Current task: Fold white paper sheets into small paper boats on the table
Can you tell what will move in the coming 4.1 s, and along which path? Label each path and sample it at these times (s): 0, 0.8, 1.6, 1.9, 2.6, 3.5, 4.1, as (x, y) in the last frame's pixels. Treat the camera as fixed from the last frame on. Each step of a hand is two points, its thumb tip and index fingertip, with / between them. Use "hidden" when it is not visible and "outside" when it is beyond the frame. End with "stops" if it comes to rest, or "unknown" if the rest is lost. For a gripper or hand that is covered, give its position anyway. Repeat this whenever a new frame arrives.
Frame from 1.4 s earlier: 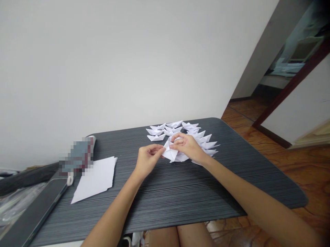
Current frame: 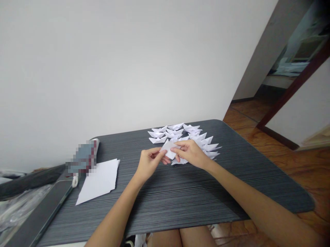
folded white paper boat: (169, 150) (173, 153) (172, 154) (167, 156) (171, 157) (171, 154) (169, 155)
left hand: (167, 151)/(172, 156) (165, 153)/(169, 146) (163, 150)/(166, 147) (159, 151)/(163, 150) (166, 151)/(166, 151) (166, 155)/(168, 152) (166, 154)/(167, 155)
right hand: (170, 150)/(170, 155) (177, 150)/(170, 150) (170, 153)/(167, 156) (169, 155)/(161, 153) (174, 154)/(164, 154) (170, 151)/(169, 152) (172, 149)/(165, 150)

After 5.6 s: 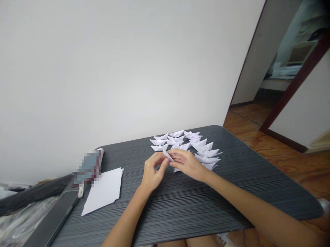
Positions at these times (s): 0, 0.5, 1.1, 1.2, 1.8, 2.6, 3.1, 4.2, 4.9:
folded white paper boat: (168, 156) (167, 158) (169, 156) (169, 156) (166, 155) (170, 162) (170, 162) (170, 158) (169, 158)
left hand: (169, 160)/(171, 161) (168, 162)/(171, 161) (167, 162)/(168, 156) (167, 161)/(167, 156) (165, 157)/(168, 155) (168, 160)/(169, 160) (165, 159)/(167, 158) (169, 161)/(170, 154) (168, 161)/(171, 156)
right hand: (169, 165)/(165, 156) (169, 162)/(165, 156) (171, 158)/(169, 158) (171, 159)/(168, 159) (175, 159)/(169, 158) (171, 158)/(169, 158) (171, 155)/(170, 155) (175, 155)/(171, 156) (177, 154)/(172, 155)

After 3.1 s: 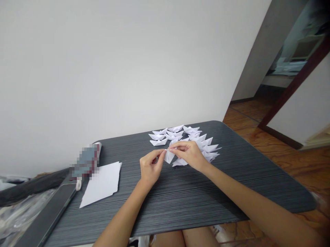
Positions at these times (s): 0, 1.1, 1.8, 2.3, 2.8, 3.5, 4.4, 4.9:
folded white paper boat: (169, 156) (168, 152) (168, 153) (167, 148) stops
left hand: (164, 153)/(166, 152) (168, 155)/(169, 148) (167, 155)/(170, 150) (159, 149)/(160, 145) (161, 152)/(163, 148) (160, 151)/(161, 148) (167, 157)/(168, 151) (167, 156)/(170, 154)
right hand: (170, 150)/(169, 150) (174, 149)/(170, 150) (176, 148)/(171, 149) (178, 145)/(173, 144) (172, 156)/(168, 150) (171, 154)/(167, 152) (173, 153)/(169, 153) (174, 153)/(169, 154)

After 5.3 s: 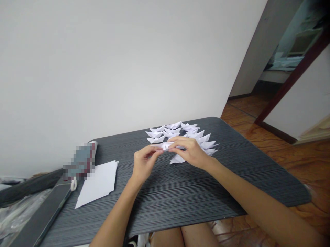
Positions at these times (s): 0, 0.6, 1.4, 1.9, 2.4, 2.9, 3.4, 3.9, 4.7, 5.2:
folded white paper boat: (166, 146) (165, 147) (165, 148) (164, 150) (165, 154) (164, 160) (165, 155) (164, 151) (164, 152) (167, 155)
left hand: (162, 152)/(163, 152) (161, 152)/(161, 150) (163, 155)/(162, 154) (163, 154)/(161, 155) (160, 154)/(165, 152) (161, 160)/(165, 161) (163, 159)/(168, 156) (165, 155)/(167, 156) (167, 156)/(167, 160) (170, 159)/(173, 168)
right hand: (171, 150)/(168, 152) (169, 150)/(172, 150) (170, 148)/(173, 148) (170, 150)/(174, 150) (171, 154)/(170, 158) (169, 159)/(166, 164) (170, 155)/(170, 159) (169, 151)/(169, 144) (164, 154)/(168, 155) (164, 154)/(169, 158)

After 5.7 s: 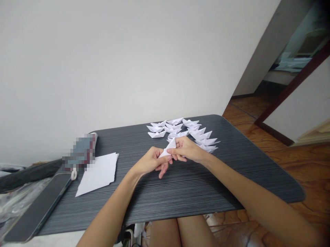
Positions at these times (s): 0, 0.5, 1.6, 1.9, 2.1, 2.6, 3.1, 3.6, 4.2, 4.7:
folded white paper boat: (168, 149) (169, 150) (167, 142) (166, 142) (166, 144) (169, 142) (175, 143) (175, 143) (175, 143) hidden
white paper sheet: (98, 174) (98, 174) (98, 174) (98, 174) (98, 174) (98, 174) (98, 174) (100, 170) (129, 180) (170, 138)
left hand: (174, 157)/(172, 165) (169, 150)/(167, 158) (158, 143)/(158, 148) (158, 144)/(159, 147) (158, 145)/(159, 146) (128, 144)/(130, 144) (99, 192)/(106, 173) (112, 181)/(107, 174) (125, 174)/(128, 176) (153, 126)/(157, 133)
right hand: (167, 154)/(172, 156) (167, 148)/(179, 158) (174, 135)/(177, 144) (175, 138)/(174, 143) (173, 141)/(172, 145) (163, 137)/(164, 138) (172, 133)/(172, 131) (186, 138)/(186, 137) (181, 144)/(179, 144) (173, 135)/(170, 135)

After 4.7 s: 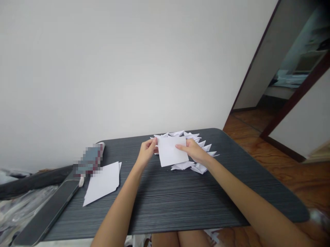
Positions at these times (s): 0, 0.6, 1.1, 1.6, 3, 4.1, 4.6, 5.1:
white paper sheet: (172, 150) (170, 157) (179, 160) (181, 162) (183, 165) (173, 162) (162, 153) (174, 162)
left hand: (157, 138)/(161, 145) (166, 155)/(173, 149) (174, 155)/(176, 151) (173, 154)/(175, 150) (176, 154)/(176, 151) (165, 148)/(165, 147) (151, 143)/(151, 141) (166, 156)/(174, 148)
right hand: (175, 147)/(172, 147) (186, 149)/(177, 138) (179, 153)/(178, 150) (178, 149)/(176, 153) (177, 151)/(176, 153) (172, 161)/(175, 161) (175, 161)/(172, 165) (175, 157)/(177, 163)

